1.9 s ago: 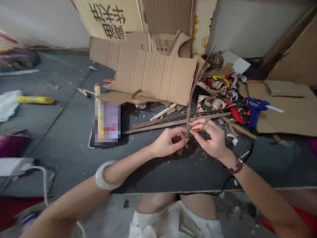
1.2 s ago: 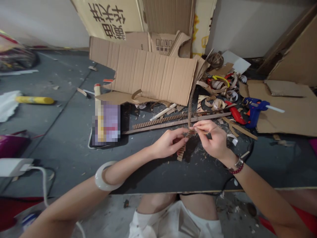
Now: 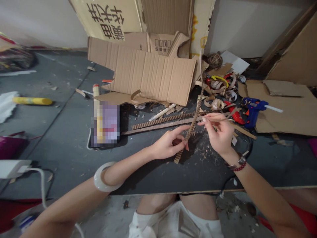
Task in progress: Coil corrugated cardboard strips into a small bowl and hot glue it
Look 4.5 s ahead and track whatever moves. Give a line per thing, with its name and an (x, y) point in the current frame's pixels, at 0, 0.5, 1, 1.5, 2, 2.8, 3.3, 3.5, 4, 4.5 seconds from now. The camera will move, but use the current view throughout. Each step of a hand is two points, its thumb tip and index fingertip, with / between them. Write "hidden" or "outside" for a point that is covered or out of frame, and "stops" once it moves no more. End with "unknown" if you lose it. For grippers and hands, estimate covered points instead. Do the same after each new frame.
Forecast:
long corrugated cardboard strip: (198, 109) (195, 109) (190, 111) (192, 112) (194, 113) (191, 113) (193, 114) stops
left hand: (188, 143)/(192, 127) (188, 139)/(190, 131) (186, 141)/(190, 134) (188, 142)/(190, 137) (188, 141)/(190, 133) stops
right hand: (206, 121)/(206, 121) (194, 131)/(196, 129) (191, 134)/(192, 131) (193, 132)/(191, 132) (200, 128)/(197, 128) (192, 133)/(192, 131) (194, 133)/(190, 132) (201, 129)/(196, 128) (191, 134)/(190, 130) (193, 132)/(192, 132)

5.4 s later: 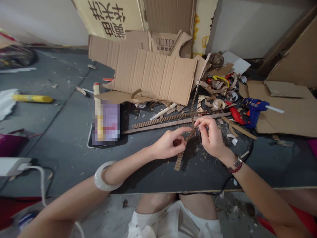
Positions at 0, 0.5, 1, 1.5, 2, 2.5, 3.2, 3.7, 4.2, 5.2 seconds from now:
left hand: (184, 144)/(193, 132) (184, 143)/(191, 130) (188, 135)/(189, 130) (187, 137)/(190, 129) (187, 138)/(191, 131) (188, 140)/(191, 133) (188, 141)/(192, 133) (189, 141)/(193, 132) (188, 143)/(193, 134) (184, 139)/(190, 133)
right hand: (202, 126)/(200, 127) (205, 125)/(198, 121) (193, 133)/(187, 126) (196, 131)/(187, 124) (195, 132)/(189, 127) (195, 136)/(189, 134) (193, 133)/(192, 132) (195, 133)/(190, 133) (204, 126)/(202, 125) (191, 135)/(192, 131)

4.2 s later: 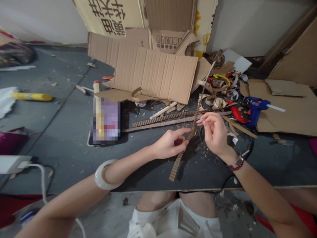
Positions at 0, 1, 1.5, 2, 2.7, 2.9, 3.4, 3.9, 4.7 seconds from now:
long corrugated cardboard strip: (196, 120) (192, 121) (191, 122) (190, 122) stops
left hand: (188, 141)/(193, 133) (185, 138)/(190, 132) (189, 141)/(190, 133) (187, 134)/(189, 133) stops
right hand: (204, 124)/(202, 124) (191, 134)/(193, 129) (191, 134)/(192, 130) (194, 133)/(190, 127) (194, 132)/(187, 129) (194, 132)/(187, 129) (196, 131)/(189, 128) (194, 131)/(188, 128) (194, 129)/(189, 128)

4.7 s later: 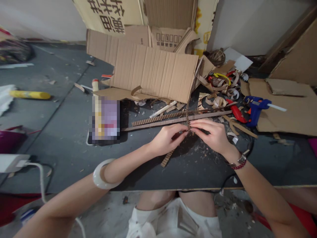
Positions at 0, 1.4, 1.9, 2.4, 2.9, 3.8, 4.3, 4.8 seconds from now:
long corrugated cardboard strip: (188, 122) (192, 121) (196, 119) (193, 115) (195, 113) (194, 110) (205, 115) (220, 108)
left hand: (187, 134)/(189, 132) (187, 135)/(190, 133) (187, 134)/(191, 131) (183, 129)/(190, 122) (181, 126)/(188, 117) (179, 120)/(182, 116) (183, 130)/(186, 125) (184, 136)/(187, 137)
right hand: (194, 129)/(189, 127) (196, 128)/(195, 130) (205, 118)/(205, 118) (204, 118)/(200, 113) (204, 119)/(198, 113) (204, 117)/(200, 109) (216, 107)/(213, 103) (220, 105)/(220, 100)

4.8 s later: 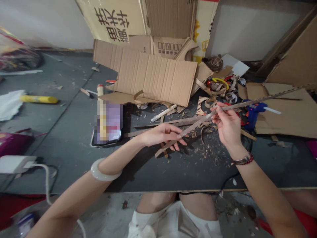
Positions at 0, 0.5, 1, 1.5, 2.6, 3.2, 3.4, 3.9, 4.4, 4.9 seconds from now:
long corrugated cardboard strip: (218, 111) (210, 116) (193, 130) (175, 151) (150, 106) (165, 145) (184, 152) (166, 156) (157, 153) (147, 155)
left hand: (184, 138)/(186, 139) (183, 139)/(185, 143) (185, 134)/(190, 132) (181, 152)/(187, 146) (166, 111)/(168, 106) (177, 133)/(190, 129) (178, 135)/(190, 133) (181, 129)/(182, 121) (175, 121)/(177, 117) (177, 122)/(181, 122)
right hand: (218, 109)/(218, 104) (219, 107)/(213, 107) (199, 122)/(195, 121) (213, 110)/(214, 112) (203, 118)/(201, 114) (208, 114)/(207, 111) (206, 115)/(206, 111) (191, 131)/(188, 125) (196, 126)/(193, 122) (195, 129)/(189, 122)

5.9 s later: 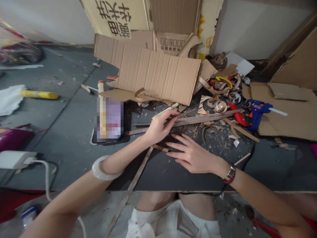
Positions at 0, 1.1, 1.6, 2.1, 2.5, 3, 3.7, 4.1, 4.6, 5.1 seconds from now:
long corrugated cardboard strip: (148, 155) (148, 155) (152, 159) (153, 159) (153, 160) (154, 161) (154, 163) (155, 165) stops
left hand: (176, 118)/(179, 115) (181, 126)/(185, 122) (183, 130)/(186, 127) (183, 131)/(184, 129) (183, 129)/(184, 129) (185, 134)/(186, 133) (186, 136)/(188, 131) (184, 133)/(186, 131) (184, 134)/(186, 132) (185, 136)/(188, 134)
right hand: (177, 161)/(166, 155) (197, 128)/(191, 123) (195, 130)/(190, 127) (193, 134)/(187, 131) (192, 134)/(187, 133) (193, 133)/(187, 131) (193, 134)/(189, 133) (191, 135)/(185, 132) (192, 135)/(186, 133) (194, 134)/(191, 134)

